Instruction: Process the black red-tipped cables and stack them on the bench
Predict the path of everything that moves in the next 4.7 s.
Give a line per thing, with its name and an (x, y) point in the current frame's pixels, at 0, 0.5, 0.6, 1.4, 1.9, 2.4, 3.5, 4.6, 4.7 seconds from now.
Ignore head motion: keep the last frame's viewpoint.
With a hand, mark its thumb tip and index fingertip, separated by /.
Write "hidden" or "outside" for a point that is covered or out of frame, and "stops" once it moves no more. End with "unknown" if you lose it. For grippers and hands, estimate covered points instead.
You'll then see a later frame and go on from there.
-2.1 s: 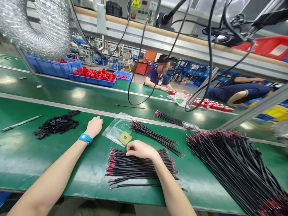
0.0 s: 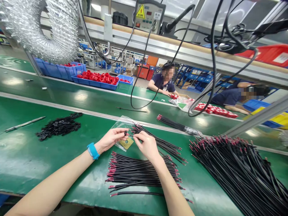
black red-tipped cable: (158, 151) (156, 149) (155, 151) (155, 150) (157, 140) (158, 141) hidden hidden hidden
small black plastic piece: (126, 133) (128, 137) (128, 138) (129, 138) (134, 127) hidden hidden hidden hidden
left hand: (125, 135)/(128, 130) (127, 139)/(130, 128) (127, 139)/(131, 129) (126, 139)/(128, 125) (122, 133)/(123, 121) (101, 121)/(100, 121) (89, 123)/(90, 123) (121, 129)/(121, 126) (123, 132)/(124, 128)
right hand: (135, 137)/(133, 137) (132, 138)/(132, 141) (132, 138)/(131, 143) (132, 138)/(130, 142) (142, 132)/(139, 132) (142, 132)/(141, 130) (142, 133)/(139, 138) (135, 137)/(133, 136) (135, 137)/(132, 135)

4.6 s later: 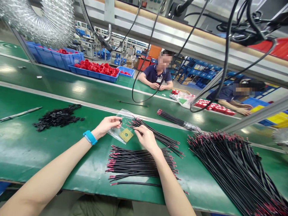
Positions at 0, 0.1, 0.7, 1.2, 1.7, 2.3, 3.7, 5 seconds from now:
small black plastic piece: (121, 121) (123, 123) (126, 127) (130, 133) (129, 128) (129, 130) (128, 130) hidden
left hand: (121, 122)/(122, 119) (123, 125)/(124, 121) (126, 129)/(127, 125) (130, 134)/(133, 131) (128, 132)/(130, 127) (129, 133)/(131, 123) (127, 134)/(131, 123) (86, 117)/(85, 117)
right hand: (136, 131)/(133, 129) (135, 130)/(133, 128) (135, 131)/(132, 130) (133, 132)/(132, 138) (131, 132)/(129, 132) (132, 131)/(129, 136) (130, 132)/(129, 132) (126, 192)/(124, 177)

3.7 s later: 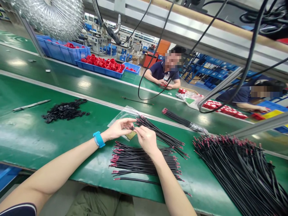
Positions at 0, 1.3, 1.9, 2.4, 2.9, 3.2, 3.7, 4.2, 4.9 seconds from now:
black red-tipped cable: (152, 182) (152, 182) (150, 185) (170, 152) (159, 145) (159, 146) (160, 148) (162, 145) (162, 148)
small black plastic piece: hidden hidden hidden hidden hidden hidden (116, 112) (131, 125) (135, 133)
left hand: (132, 132)/(136, 121) (92, 113)/(91, 112) (90, 115)/(89, 114) (103, 115)/(104, 112) (107, 114)/(107, 112) (108, 114)/(109, 114) (118, 115)/(118, 112) (131, 127)/(133, 124) (136, 136)/(138, 134)
right hand: (135, 130)/(133, 129) (129, 188)/(128, 174) (130, 186)/(132, 187) (150, 139)/(147, 137) (140, 135)/(138, 134) (138, 135)/(137, 135) (137, 135)/(137, 137) (141, 132)/(138, 131) (138, 134)/(137, 138)

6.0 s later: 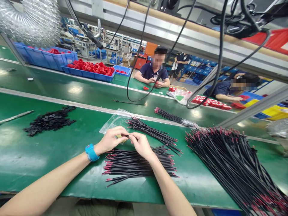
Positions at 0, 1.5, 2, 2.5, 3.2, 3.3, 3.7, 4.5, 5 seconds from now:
black red-tipped cable: hidden (140, 151) (144, 150) (151, 147) stops
small black plastic piece: hidden hidden (101, 118) (104, 117) (120, 126) (121, 127) (121, 127) (127, 134) (125, 132)
left hand: (127, 138)/(130, 136) (80, 118)/(81, 119) (100, 120)/(102, 119) (105, 116)/(106, 115) (120, 127)/(123, 123) (121, 127)/(124, 124) (121, 127)/(123, 125) (125, 134)/(126, 119) (124, 133)/(124, 117)
right hand: (130, 135)/(131, 143) (123, 154)/(124, 150) (126, 145)/(127, 148) (130, 138)/(128, 139) (132, 134)/(129, 135) (131, 134)/(129, 135) (131, 134)/(129, 134) (130, 135)/(128, 140) (128, 134)/(126, 135)

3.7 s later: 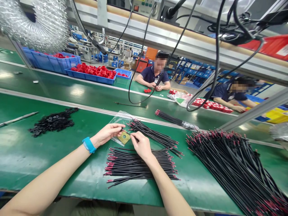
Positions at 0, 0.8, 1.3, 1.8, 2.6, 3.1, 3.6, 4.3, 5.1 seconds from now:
black red-tipped cable: (152, 151) (153, 151) (152, 149) (152, 150) (138, 137) (153, 139) (154, 139) hidden hidden
black red-tipped cable: hidden hidden hidden hidden hidden hidden hidden (144, 153) (156, 146)
small black plastic piece: (122, 128) (128, 136) (126, 134) (128, 136) (111, 117) hidden hidden hidden hidden
left hand: (122, 129)/(125, 127) (126, 136)/(127, 121) (125, 134)/(125, 119) (126, 136)/(128, 121) (111, 117)/(110, 108) (117, 123)/(116, 116) unknown
right hand: (132, 136)/(130, 136) (131, 136)/(129, 142) (129, 136)/(127, 136) (130, 136)/(129, 141) (137, 140)/(138, 145) (140, 134)/(139, 132) (140, 135)/(141, 136) (123, 153)/(126, 153) (131, 141)/(131, 143)

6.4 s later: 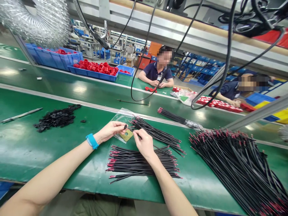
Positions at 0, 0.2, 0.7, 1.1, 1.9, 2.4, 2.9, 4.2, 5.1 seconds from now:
black red-tipped cable: (157, 148) (155, 144) (157, 151) (156, 148) (156, 150) (159, 134) hidden hidden hidden
black red-tipped cable: hidden hidden hidden hidden hidden hidden (147, 154) (156, 143) (157, 145)
small black plastic piece: (126, 127) (127, 128) (131, 136) (131, 133) (131, 135) (137, 120) hidden hidden hidden
small black plastic piece: hidden hidden hidden hidden hidden hidden hidden (116, 117) (126, 128)
left hand: (125, 127)/(127, 126) (127, 129)/(128, 127) (131, 136)/(133, 136) (129, 134)/(132, 132) (130, 136)/(133, 134) (117, 119)/(117, 113) unknown
right hand: (135, 133)/(133, 133) (135, 133)/(133, 132) (133, 134)/(131, 141) (133, 134)/(130, 135) (132, 136)/(131, 141) (146, 124)/(144, 122) (127, 155)/(129, 151) (135, 136)/(136, 139) (135, 133)/(133, 133)

